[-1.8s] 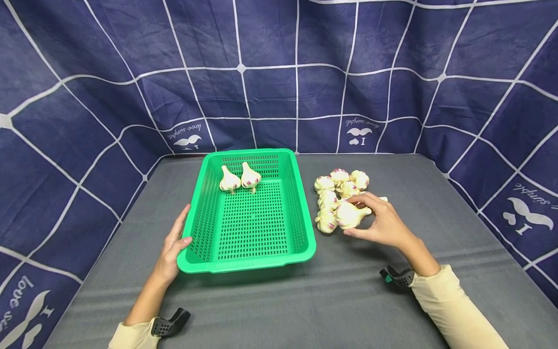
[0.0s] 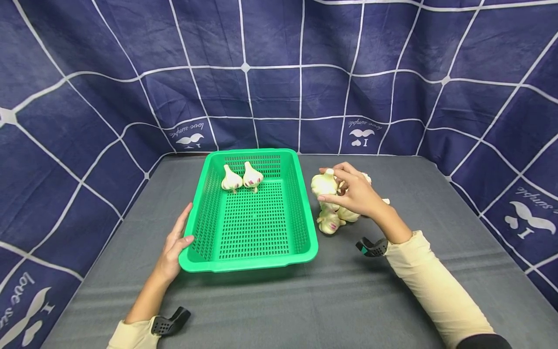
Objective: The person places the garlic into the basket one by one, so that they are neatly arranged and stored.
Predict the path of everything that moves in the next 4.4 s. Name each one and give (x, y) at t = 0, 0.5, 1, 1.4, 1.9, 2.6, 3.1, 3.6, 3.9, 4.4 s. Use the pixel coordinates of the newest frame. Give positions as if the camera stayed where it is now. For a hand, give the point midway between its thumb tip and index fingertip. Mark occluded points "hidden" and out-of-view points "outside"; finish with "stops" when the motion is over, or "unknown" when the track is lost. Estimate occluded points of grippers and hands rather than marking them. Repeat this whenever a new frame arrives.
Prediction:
white garlic bulb: (324, 185) (315, 180) (307, 173) (300, 167) (295, 159) (289, 155) (278, 162) (271, 164) (269, 171) (270, 176)
right hand: (325, 194) (308, 183) (301, 177) (293, 170) (289, 160) (285, 155) (277, 166) (269, 164) (267, 167) (269, 174)

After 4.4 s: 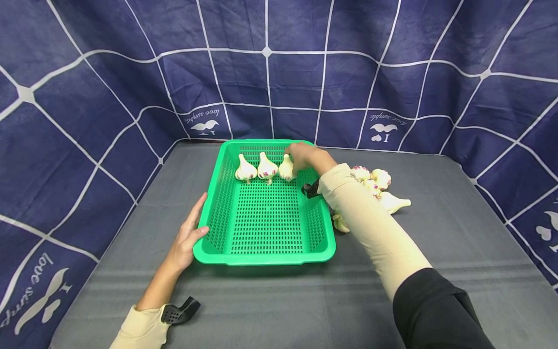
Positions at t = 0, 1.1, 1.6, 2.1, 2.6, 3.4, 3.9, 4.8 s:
right hand: (286, 167) (291, 164) (288, 161) (296, 161) (308, 162) (344, 177) (363, 185) (394, 198)

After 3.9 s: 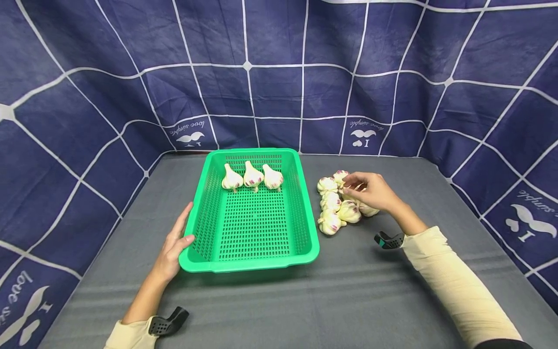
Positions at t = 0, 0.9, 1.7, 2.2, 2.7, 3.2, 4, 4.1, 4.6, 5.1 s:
white garlic bulb: (369, 208) (369, 208) (372, 204) (377, 202) (378, 197) (379, 192) (371, 188) (369, 188) (359, 183) (351, 178)
right hand: (343, 188) (373, 199) (370, 208) (375, 206) (377, 199) (377, 196) (370, 193) (369, 192) (357, 187) (349, 181)

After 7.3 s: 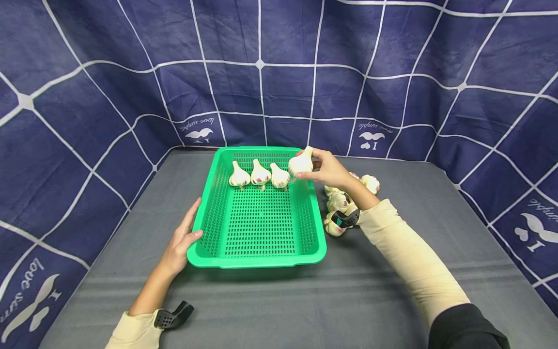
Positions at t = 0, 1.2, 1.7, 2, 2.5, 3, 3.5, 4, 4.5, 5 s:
white garlic bulb: (301, 165) (269, 170) (260, 170) (253, 171) (240, 173) (235, 182) (234, 189) stops
right hand: (293, 167) (264, 170) (255, 173) (248, 173) (235, 175) (230, 183) (230, 190) (230, 187) (234, 194) (231, 192)

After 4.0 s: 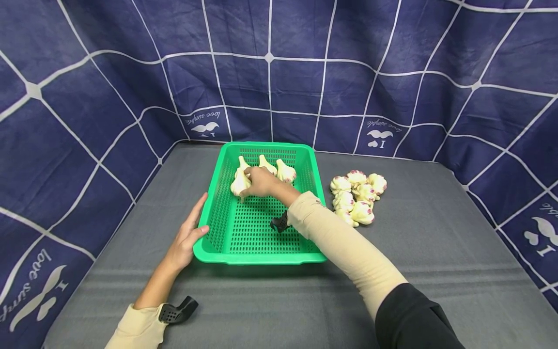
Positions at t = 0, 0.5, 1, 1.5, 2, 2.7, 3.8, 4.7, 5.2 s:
right hand: (236, 183) (240, 191) (238, 188) (236, 188) (241, 185) (249, 179) (291, 177) (339, 199) (342, 221)

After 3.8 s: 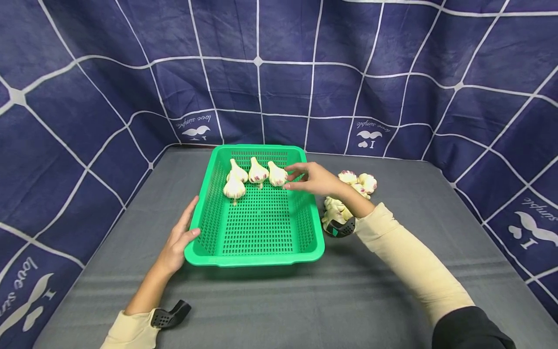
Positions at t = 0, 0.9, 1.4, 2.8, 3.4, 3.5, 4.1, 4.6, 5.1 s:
white garlic bulb with purple marks: hidden (334, 224) (334, 224) (334, 225) (343, 221) (344, 220) (348, 214) (348, 210) (347, 207)
right hand: (282, 178) (329, 199) (333, 220) (330, 226) (338, 223) (339, 222) (342, 217) (341, 211) (340, 210)

